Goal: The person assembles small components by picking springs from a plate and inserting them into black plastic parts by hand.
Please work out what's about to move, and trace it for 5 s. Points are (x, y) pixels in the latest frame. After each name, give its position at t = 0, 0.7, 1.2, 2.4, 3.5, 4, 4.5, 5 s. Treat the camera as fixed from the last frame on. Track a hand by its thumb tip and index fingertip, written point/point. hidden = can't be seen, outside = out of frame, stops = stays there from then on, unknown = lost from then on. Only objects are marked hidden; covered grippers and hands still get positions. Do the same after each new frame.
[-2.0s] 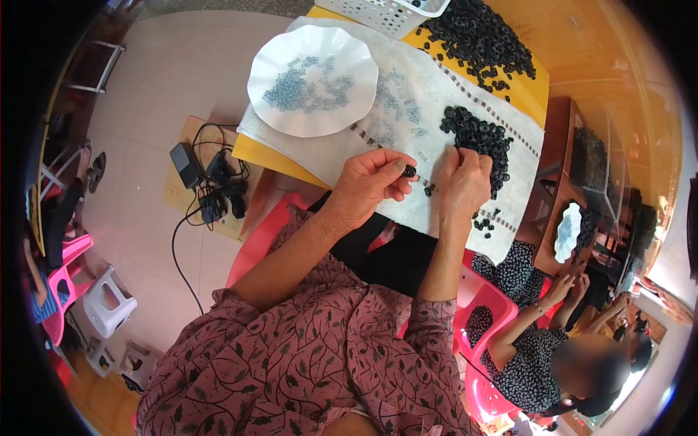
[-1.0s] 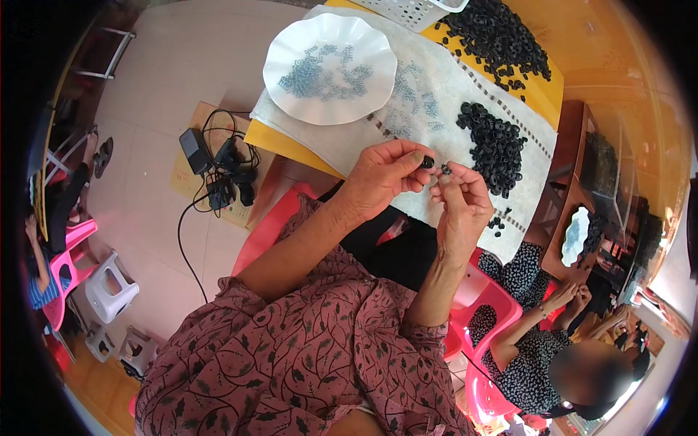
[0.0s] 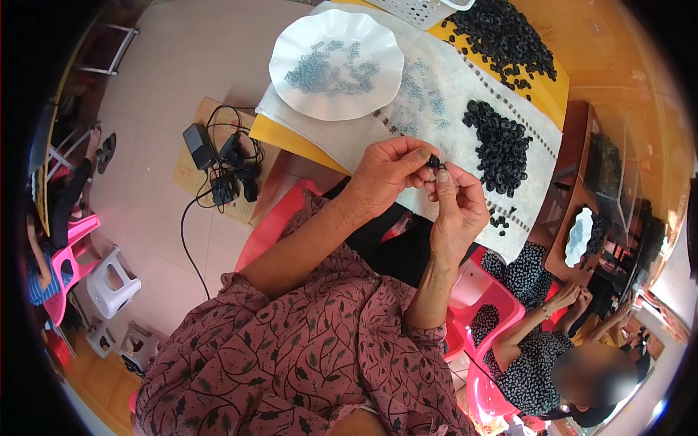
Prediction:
black oval plastic shell: (433, 162) (435, 165) (438, 168) (444, 173) (446, 178) (451, 189) (450, 198) (448, 188)
small black plastic insert: (442, 167) (442, 170) (443, 172) (446, 177) (446, 183) (451, 196) (452, 203) hidden
right hand: (445, 174)/(447, 166) (444, 175)/(448, 172) (448, 177)/(452, 175) (452, 179)/(454, 178) (451, 186)/(455, 184) (456, 202)/(458, 200) (457, 206)/(458, 201) (454, 197)/(454, 195)

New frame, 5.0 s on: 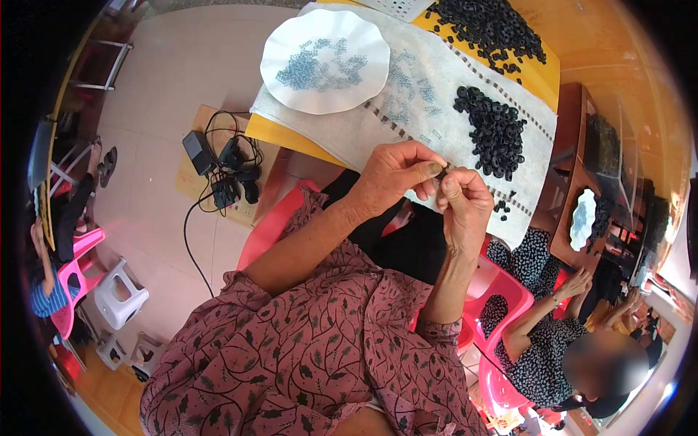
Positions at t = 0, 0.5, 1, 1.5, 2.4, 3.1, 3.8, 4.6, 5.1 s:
black oval plastic shell: (443, 172) (418, 162) stops
left hand: (439, 169)/(443, 169) (403, 132)/(405, 129) (411, 161)/(412, 153) (433, 145)/(434, 139) (474, 137)/(479, 135) (455, 186)/(459, 179) (426, 225)/(434, 215) (421, 223)/(429, 210) (414, 204)/(429, 192)
right hand: (448, 179)/(448, 178) (448, 172)/(447, 167) (434, 145)/(436, 140) (449, 165)/(454, 164) (461, 191)/(466, 191) (467, 221)/(472, 216) (433, 248)/(439, 244) (435, 238)/(439, 234) (443, 229)/(446, 218)

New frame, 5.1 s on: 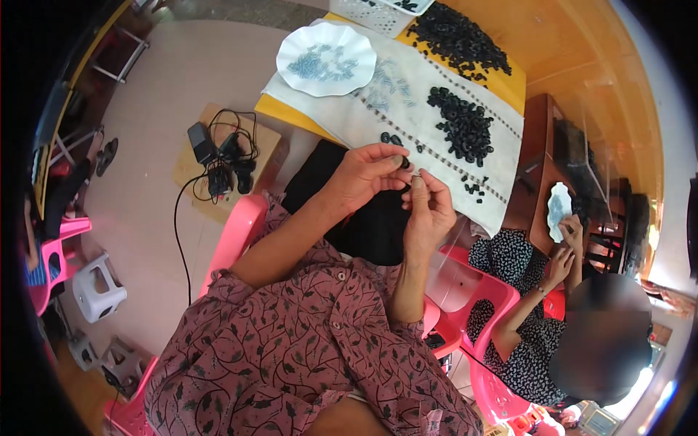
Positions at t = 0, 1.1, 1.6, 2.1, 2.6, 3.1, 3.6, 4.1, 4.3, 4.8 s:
black oval plastic shell: (405, 162) (406, 158) (388, 130) (384, 128) (387, 132) (390, 134) (399, 132) (405, 131) stops
small black plastic insert: hidden hidden hidden hidden hidden hidden (428, 137) (418, 138) (417, 137) (412, 137)
left hand: (392, 159)/(405, 152) (403, 154)/(410, 153) (379, 125)/(388, 122) (375, 123)/(384, 121) (379, 127)/(387, 125) (382, 130)/(391, 127) (390, 125)/(400, 124) (396, 127)/(406, 125) stops
right hand: (419, 180)/(421, 171) (408, 164)/(414, 164) (420, 133)/(421, 133) (445, 127)/(447, 123) (436, 137)/(439, 131) (437, 134)/(435, 125) (429, 138)/(433, 137) (422, 142)/(423, 135) (420, 143)/(422, 137) (416, 141)/(417, 135)

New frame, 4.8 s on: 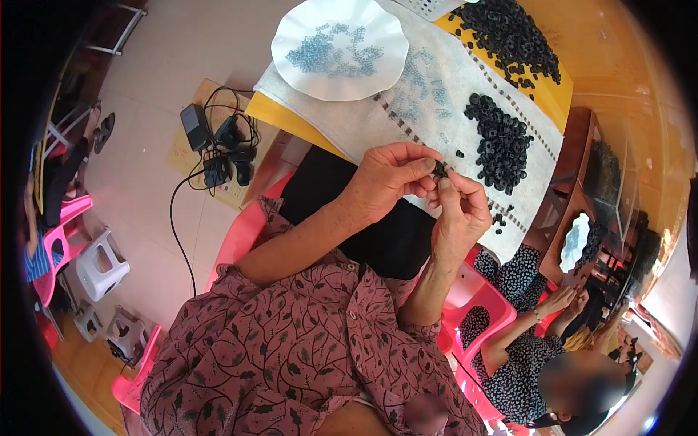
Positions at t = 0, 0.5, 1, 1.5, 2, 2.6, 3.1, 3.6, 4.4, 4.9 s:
black oval plastic shell: (437, 168) (437, 170) (433, 176) (431, 178) (429, 170) (429, 169) (430, 172) (432, 179) (439, 203) (435, 178)
small black plastic insert: (443, 174) (439, 175) (434, 180) (430, 182) (431, 177) (433, 175) (432, 175) (432, 182) hidden hidden
left hand: (426, 163)/(438, 156) (428, 166)/(438, 159) (427, 174)/(436, 168) (424, 173)/(432, 169) (420, 165)/(429, 159) (418, 164)/(429, 157) (420, 168)/(430, 163) (424, 176)/(432, 171) (433, 198)/(442, 195) (425, 182)/(432, 172)
right hand: (447, 180)/(450, 172) (441, 179)/(446, 176) (439, 183)/(438, 181) (434, 186)/(436, 180) (435, 180)/(436, 175) (437, 180)/(439, 176) (434, 179)/(437, 179) (435, 186)/(433, 187) (440, 205)/(445, 202) (447, 182)/(445, 180)

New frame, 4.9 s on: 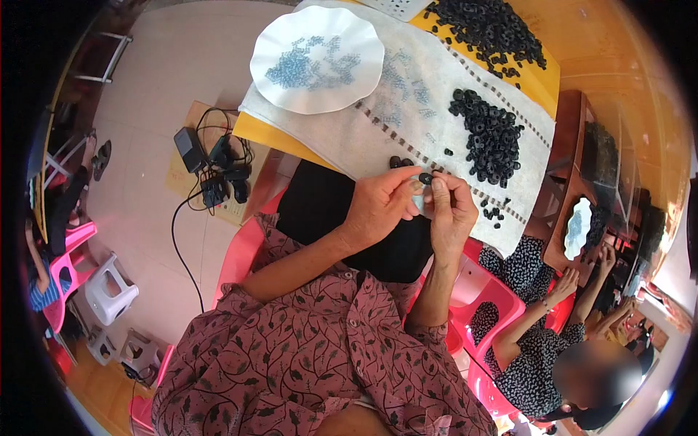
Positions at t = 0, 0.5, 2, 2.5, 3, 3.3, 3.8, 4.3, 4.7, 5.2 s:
left hand: (414, 185)/(420, 174) (413, 180)/(419, 175) (400, 162)/(409, 150) (402, 164)/(408, 147) (401, 164)/(410, 148) (405, 169)/(413, 151) (407, 173)/(415, 159) (407, 173)/(416, 159) (401, 166)/(412, 154) (399, 165)/(410, 152)
right hand: (437, 182)/(434, 180) (465, 162)/(470, 157) (442, 170)/(446, 163) (439, 144)/(442, 136) (430, 161)/(435, 158) (425, 170)/(430, 165) (426, 177)/(429, 170) (420, 179)/(420, 166) (453, 168)/(452, 152) (448, 163)/(452, 151)

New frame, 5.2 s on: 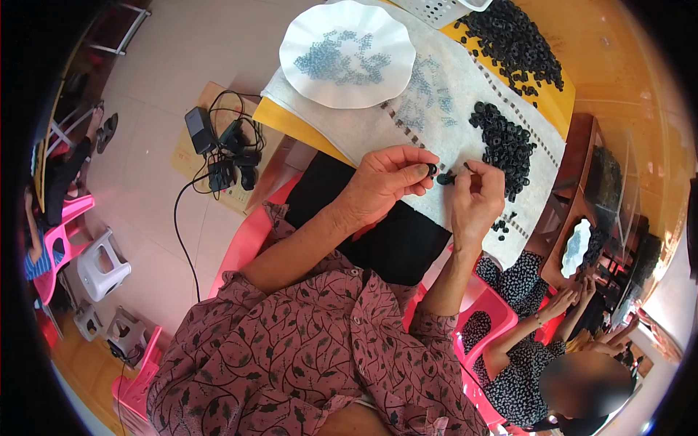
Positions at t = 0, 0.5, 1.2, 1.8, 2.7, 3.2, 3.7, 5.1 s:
black oval plastic shell: (431, 170) (434, 175) (437, 177) (439, 180) (437, 186) (439, 184) (441, 185) (438, 190)
small black plastic insert: (467, 166) (451, 182) (444, 184) (443, 185) (439, 189) (441, 188) (444, 189) (439, 192)
left hand: (421, 170)/(432, 158) (423, 176)/(435, 163) (427, 178)/(439, 167) (430, 181)/(442, 172) (427, 182)/(440, 176) (428, 184)/(439, 176) (430, 186)/(442, 178) (430, 186)/(440, 183)
right hand: (465, 173)/(470, 162) (454, 187)/(457, 177) (446, 190)/(452, 183) (443, 190)/(448, 185) (440, 193)/(445, 188) (441, 191)/(446, 189) (447, 195)/(452, 191) (440, 196)/(446, 194)

